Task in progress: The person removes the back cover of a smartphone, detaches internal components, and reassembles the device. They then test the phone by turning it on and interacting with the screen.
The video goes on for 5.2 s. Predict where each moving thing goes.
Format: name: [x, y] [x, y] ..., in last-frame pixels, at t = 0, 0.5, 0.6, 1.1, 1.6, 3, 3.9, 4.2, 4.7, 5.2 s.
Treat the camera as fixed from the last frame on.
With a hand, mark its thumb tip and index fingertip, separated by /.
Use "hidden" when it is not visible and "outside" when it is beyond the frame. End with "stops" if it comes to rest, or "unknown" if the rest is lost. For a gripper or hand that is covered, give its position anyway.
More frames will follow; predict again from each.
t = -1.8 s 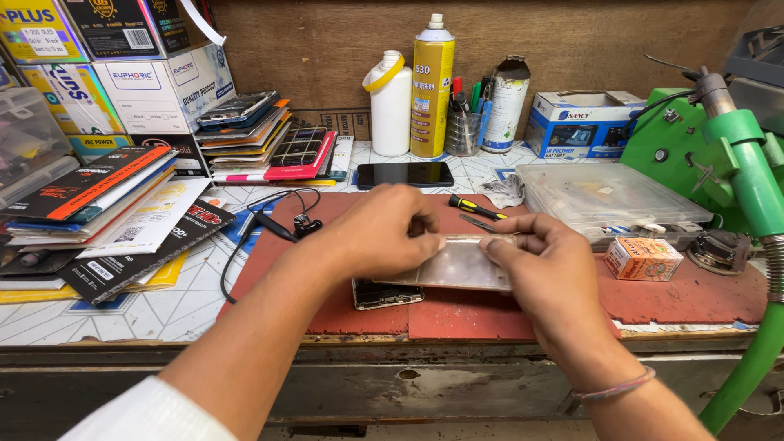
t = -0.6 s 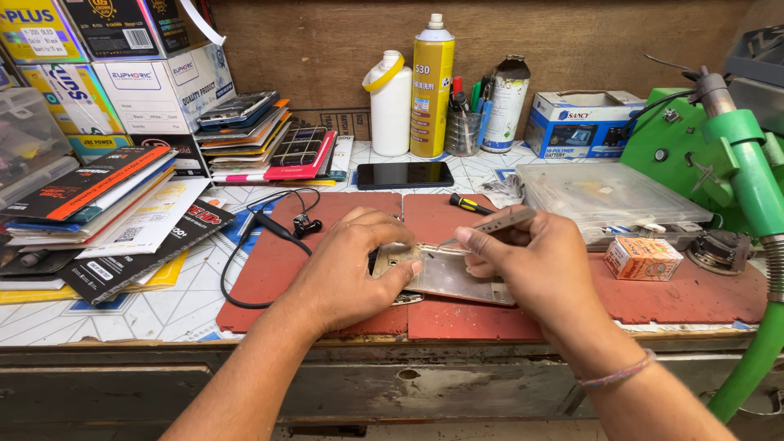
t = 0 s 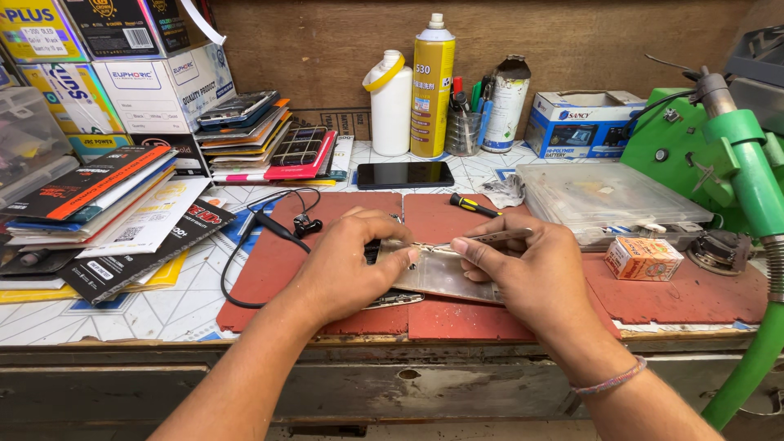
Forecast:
metal tweezers: [488, 238] [479, 235] [480, 236] [483, 234] [489, 235] [490, 236] [489, 237] [489, 236] [494, 226] [498, 222]
left hand: [410, 259]/[407, 247] [415, 247]/[421, 236] [413, 245]/[426, 237] [422, 251]/[425, 243] [428, 251]/[428, 240] [427, 255]/[427, 245] [430, 255]/[428, 244] [426, 254]/[433, 239] [424, 247]/[429, 240] [428, 243]/[433, 231]
right hand: [460, 244]/[466, 247] [457, 241]/[464, 242] [455, 241]/[463, 242] [456, 237]/[464, 242] [464, 238]/[465, 236] [466, 243]/[467, 240] [467, 243]/[469, 241] [466, 240]/[470, 244] [473, 227]/[473, 232] [490, 220]/[479, 223]

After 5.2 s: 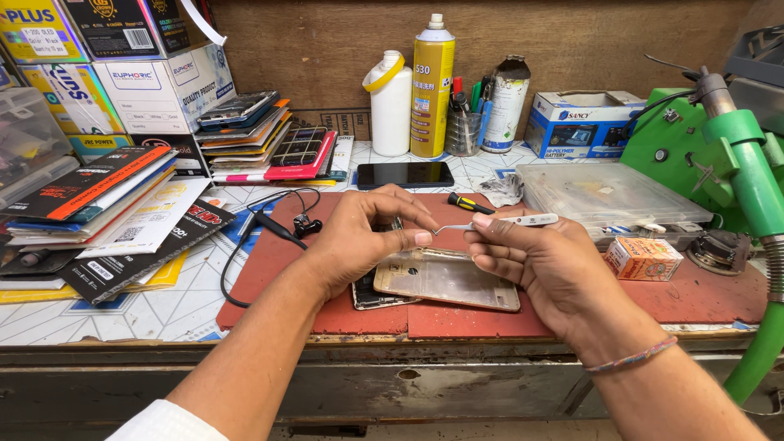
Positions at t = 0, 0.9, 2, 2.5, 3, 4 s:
metal tweezers: [497, 223] [501, 227] [488, 228] [487, 228] [481, 225] [484, 235]
left hand: [428, 244]/[433, 232] [427, 246]/[429, 235] [416, 251]/[420, 245] [417, 252]/[417, 250] stops
right hand: [489, 221]/[479, 224] [485, 227]/[481, 230] [464, 233]/[467, 237] [463, 232]/[466, 235] [456, 233]/[464, 235] [460, 238]/[466, 241]

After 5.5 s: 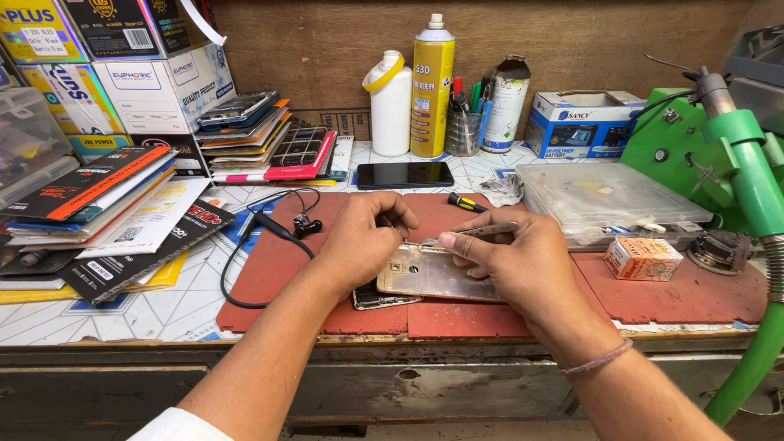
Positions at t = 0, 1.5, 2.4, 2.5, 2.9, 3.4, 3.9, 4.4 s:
gold phone back cover: [445, 272] [442, 268] [464, 229] [466, 229] [468, 228] [469, 230] [466, 234] [457, 221]
white smartphone: [376, 284] [376, 284] [389, 251] [390, 251] [381, 260] [380, 254] [380, 232] [388, 219]
left hand: [401, 231]/[413, 228] [352, 237]/[346, 258] [429, 278]/[349, 227] [425, 275]/[350, 222] [411, 289]/[326, 212] [393, 295]/[329, 197] [393, 227]/[395, 236] [375, 158]/[400, 214]
right hand: [447, 238]/[454, 236] [440, 302]/[451, 213] [445, 263]/[500, 179] [449, 263]/[507, 182] [449, 261]/[513, 187] [450, 263]/[513, 193] [449, 258]/[511, 191] [430, 239]/[501, 194]

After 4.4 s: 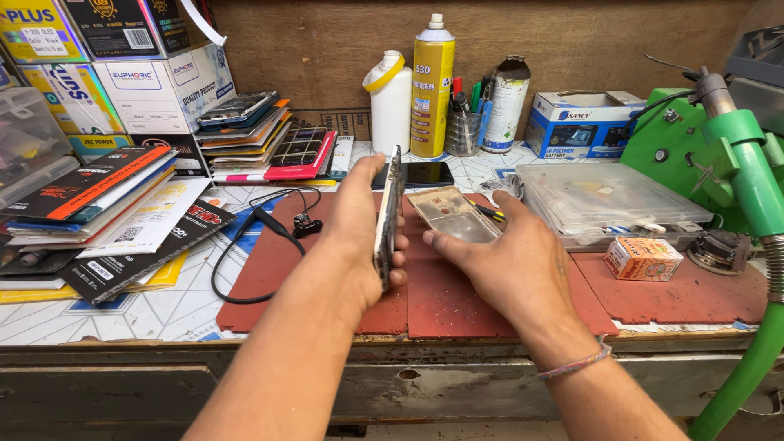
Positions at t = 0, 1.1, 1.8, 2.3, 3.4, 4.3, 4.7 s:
white smartphone: [388, 218] [427, 217] [436, 221] [441, 221] [445, 218] [432, 212] [433, 210]
left hand: [376, 157]/[400, 214] [403, 199]/[412, 199] [412, 197]/[418, 205] [413, 196]/[410, 197] [478, 201]/[395, 181] [463, 194]/[424, 190] [464, 199]/[445, 199]
right hand: [431, 238]/[502, 193] [480, 235]/[469, 216] [456, 233]/[434, 209] [455, 236]/[432, 209] [439, 244]/[428, 212] [465, 241]/[424, 224] [469, 238]/[431, 216]

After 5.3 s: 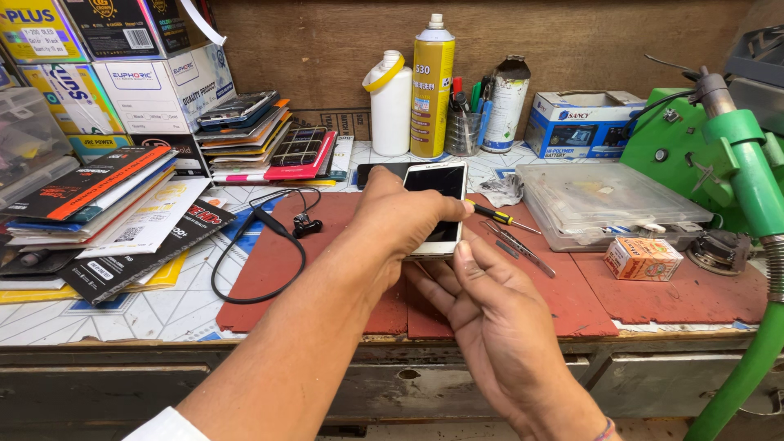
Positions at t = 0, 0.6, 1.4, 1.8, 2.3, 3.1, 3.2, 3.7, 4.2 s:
white smartphone: [434, 209] [407, 211] [414, 231] [413, 224] [412, 228] [407, 232] [405, 232] [397, 230] [403, 234]
left hand: [467, 206]/[428, 174] [441, 183]/[438, 171] [450, 194]/[455, 193] [436, 146]/[443, 151] [448, 157]/[455, 152] [434, 213]/[444, 188] [433, 211]/[444, 186] [413, 207]/[422, 183] [429, 213]/[440, 185]
right hand: [462, 244]/[429, 215] [443, 243]/[409, 240] [447, 228]/[438, 268] [444, 224]/[439, 251] [444, 231]/[434, 228] [441, 236]/[438, 226] [438, 239]/[438, 227] [448, 227]/[434, 224] [457, 219]/[438, 218]

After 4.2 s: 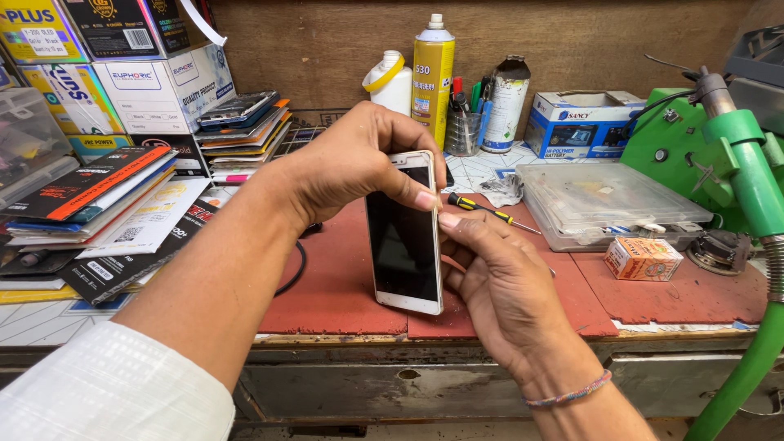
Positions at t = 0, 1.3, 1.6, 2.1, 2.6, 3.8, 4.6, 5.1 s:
white smartphone: [403, 233] [400, 221] [400, 221] [392, 240] [409, 203] [448, 180] [439, 173] [428, 172]
left hand: [428, 211]/[440, 184] [417, 193]/[424, 168] [419, 189]/[421, 164] [407, 231]/[413, 205] [407, 179]/[407, 165] [417, 164]/[425, 149] [410, 171]/[413, 156] [402, 182]/[398, 163]
right hand: [456, 218]/[438, 217] [456, 225]/[426, 211] [436, 230]/[427, 211] [429, 232]/[425, 221] [477, 222]/[459, 201] [498, 184]/[461, 189] [457, 199]/[445, 203] [447, 212]/[445, 225]

